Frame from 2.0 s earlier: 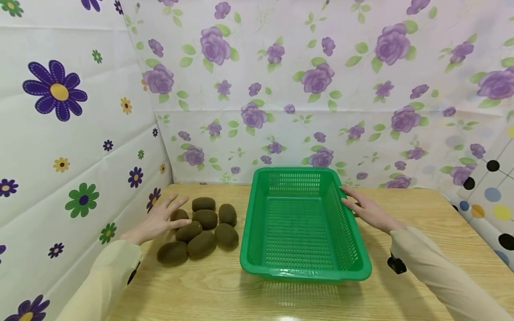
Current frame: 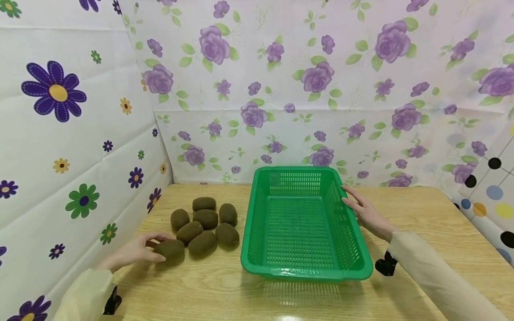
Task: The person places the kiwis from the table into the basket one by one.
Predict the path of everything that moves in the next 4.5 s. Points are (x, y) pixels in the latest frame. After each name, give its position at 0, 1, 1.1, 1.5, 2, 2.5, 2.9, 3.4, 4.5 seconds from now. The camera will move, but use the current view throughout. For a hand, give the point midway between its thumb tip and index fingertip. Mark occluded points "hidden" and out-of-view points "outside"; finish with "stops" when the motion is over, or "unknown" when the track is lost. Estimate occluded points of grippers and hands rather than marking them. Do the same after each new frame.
brown kiwi: (169, 251) (191, 212) (195, 209) (213, 192) (244, 185) (278, 181) (293, 186) (307, 194) (307, 204)
left hand: (169, 245) (190, 209) (194, 205) (212, 190) (243, 183) (276, 180) (292, 185) (303, 191) (304, 201)

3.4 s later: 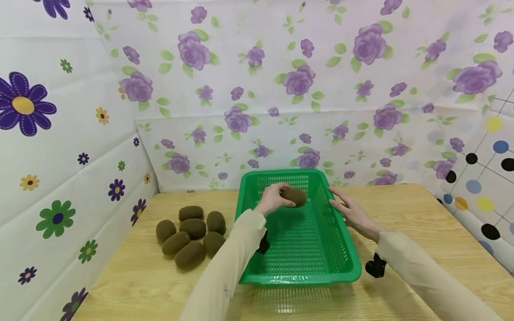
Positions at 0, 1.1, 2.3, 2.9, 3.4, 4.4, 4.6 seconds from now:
left hand: (290, 194) (292, 204) (293, 190) (277, 173) (248, 172) (181, 187) (174, 194)

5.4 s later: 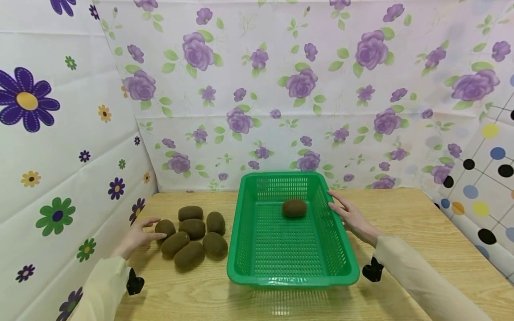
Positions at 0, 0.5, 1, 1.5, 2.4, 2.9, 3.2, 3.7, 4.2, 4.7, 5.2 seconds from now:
brown kiwi: (165, 230) (165, 230) (165, 229) (162, 218) (195, 186) (226, 175) (245, 175) (265, 185) (271, 196) (273, 203) (274, 205)
left hand: (163, 225) (166, 225) (166, 223) (162, 211) (193, 180) (225, 171) (243, 171) (264, 181) (271, 193) (273, 199) (274, 201)

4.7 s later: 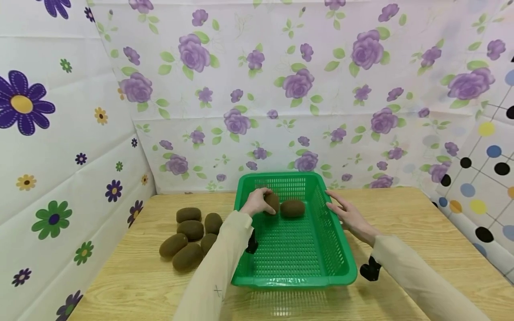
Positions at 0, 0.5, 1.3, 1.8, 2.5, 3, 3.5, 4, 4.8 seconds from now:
left hand: (271, 199) (272, 202) (271, 204) (270, 192) (265, 185) (236, 196) (204, 207) (175, 220) (168, 238)

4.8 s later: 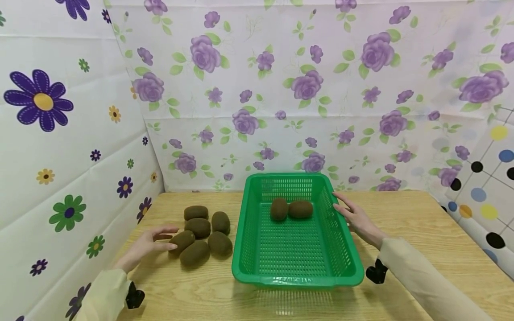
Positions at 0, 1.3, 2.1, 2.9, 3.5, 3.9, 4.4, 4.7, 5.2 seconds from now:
brown kiwi: (181, 242) (174, 236) (208, 203) (257, 188) (298, 204) (310, 226) (312, 250) (313, 263) (316, 266)
left hand: (176, 235) (172, 231) (206, 199) (254, 185) (294, 201) (306, 222) (308, 244) (309, 252) (310, 257)

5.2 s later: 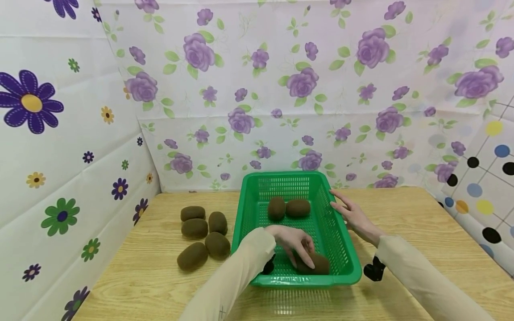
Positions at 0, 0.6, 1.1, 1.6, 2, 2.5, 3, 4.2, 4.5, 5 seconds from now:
left hand: (307, 256) (308, 250) (295, 235) (274, 219) (251, 210) (221, 211) (198, 224) (190, 249) stops

